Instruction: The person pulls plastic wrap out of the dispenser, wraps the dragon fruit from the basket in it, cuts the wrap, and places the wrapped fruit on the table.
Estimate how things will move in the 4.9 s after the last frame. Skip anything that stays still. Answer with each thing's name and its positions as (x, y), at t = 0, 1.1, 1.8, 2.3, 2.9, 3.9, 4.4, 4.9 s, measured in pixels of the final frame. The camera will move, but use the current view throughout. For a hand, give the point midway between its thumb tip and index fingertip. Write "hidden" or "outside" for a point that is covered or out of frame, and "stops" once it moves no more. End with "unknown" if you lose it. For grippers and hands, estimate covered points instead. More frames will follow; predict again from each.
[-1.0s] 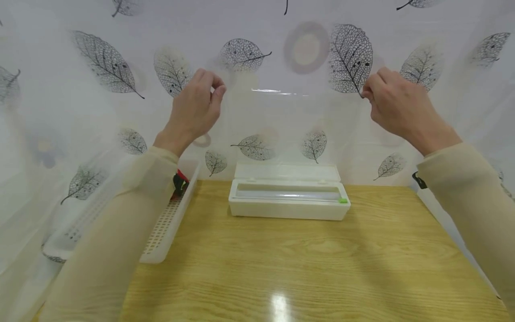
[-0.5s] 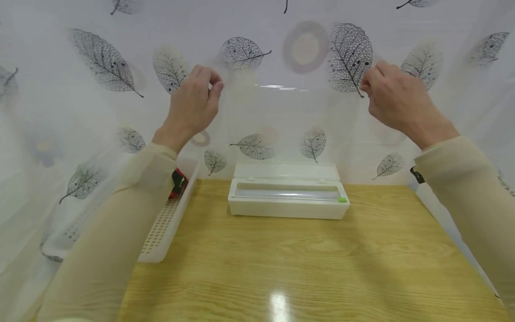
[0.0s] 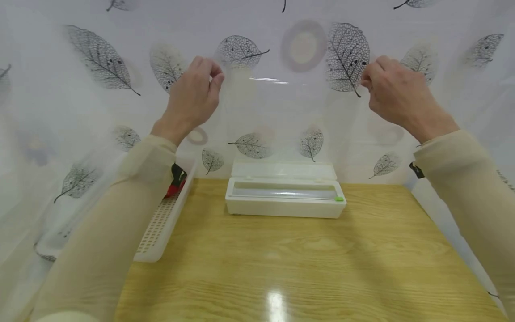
clear plastic wrap sheet: (288, 131) (288, 125) (289, 121) (289, 117) (289, 113) (292, 119) (292, 126) (292, 152)
left hand: (220, 76) (214, 63) (211, 53) (210, 47) (207, 37) (207, 49) (193, 60) (193, 113)
right hand: (368, 82) (372, 69) (378, 61) (381, 54) (383, 46) (397, 57) (414, 67) (410, 115)

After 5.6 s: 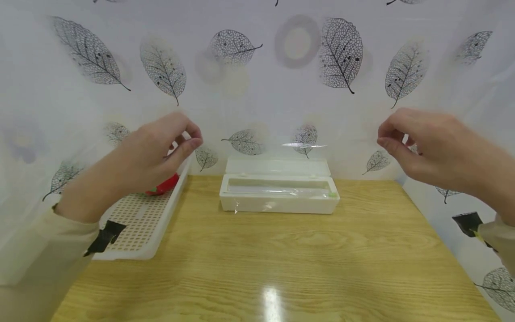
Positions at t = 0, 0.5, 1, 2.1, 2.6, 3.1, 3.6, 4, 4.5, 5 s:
clear plastic wrap sheet: (284, 174) (283, 204) (283, 246) (284, 256) stops
left hand: (199, 146) (209, 198) (225, 275) (222, 308) (229, 308) (227, 305) (226, 269) (202, 233) (173, 171) (163, 162)
right hand: (385, 147) (367, 201) (351, 282) (350, 316) (348, 309) (358, 310) (346, 277) (333, 267) (326, 276) (327, 276)

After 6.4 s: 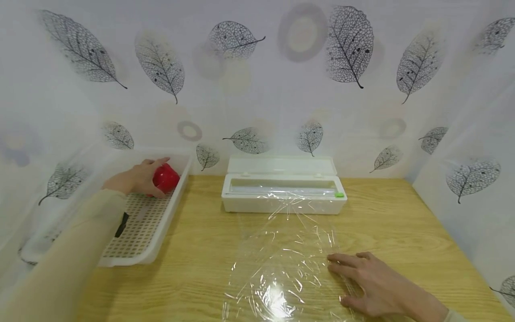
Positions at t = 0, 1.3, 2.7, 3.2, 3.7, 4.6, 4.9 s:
red dragon fruit: (158, 179) (158, 181) (155, 182) (153, 179) (150, 177) (145, 175) (146, 174)
left hand: (165, 177) (161, 181) (157, 180) (155, 178) (152, 178) (147, 176) (147, 176)

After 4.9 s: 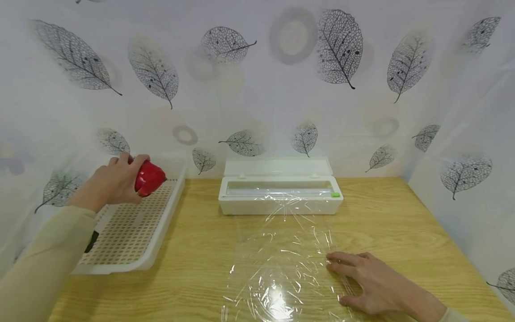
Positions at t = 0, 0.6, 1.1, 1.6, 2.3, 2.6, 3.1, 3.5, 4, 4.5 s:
red dragon fruit: (141, 179) (145, 178) (147, 180) (150, 180) (154, 182) (156, 182) (159, 184) (161, 185) (166, 188) (174, 191)
left hand: (143, 181) (149, 178) (150, 181) (154, 181) (158, 182) (160, 182) (162, 185) (165, 186) (171, 189) (178, 193)

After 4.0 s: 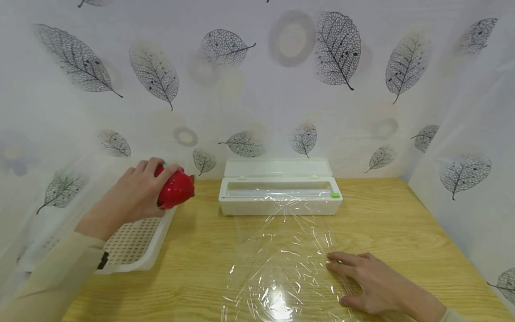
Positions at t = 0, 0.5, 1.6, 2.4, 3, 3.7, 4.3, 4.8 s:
red dragon fruit: (167, 189) (174, 192) (192, 203) (204, 212) (212, 217) (223, 220) (235, 224) (245, 230)
left hand: (171, 190) (178, 193) (197, 205) (209, 215) (217, 219) (232, 223) (244, 229) (254, 232)

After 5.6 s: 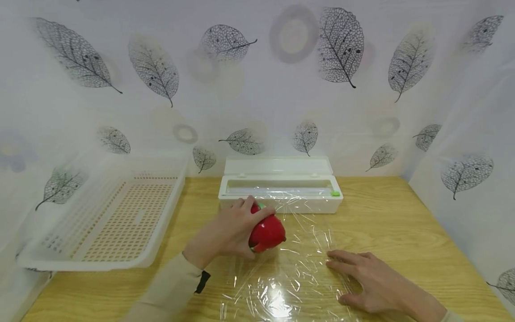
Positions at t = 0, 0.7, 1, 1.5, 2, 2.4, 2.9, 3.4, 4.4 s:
red dragon fruit: (259, 231) (265, 232) (276, 235) (293, 242) (290, 241) (295, 245) stops
left hand: (266, 234) (274, 236) (286, 238) (300, 244) (298, 243) (303, 248) (305, 247) (306, 247) (300, 245)

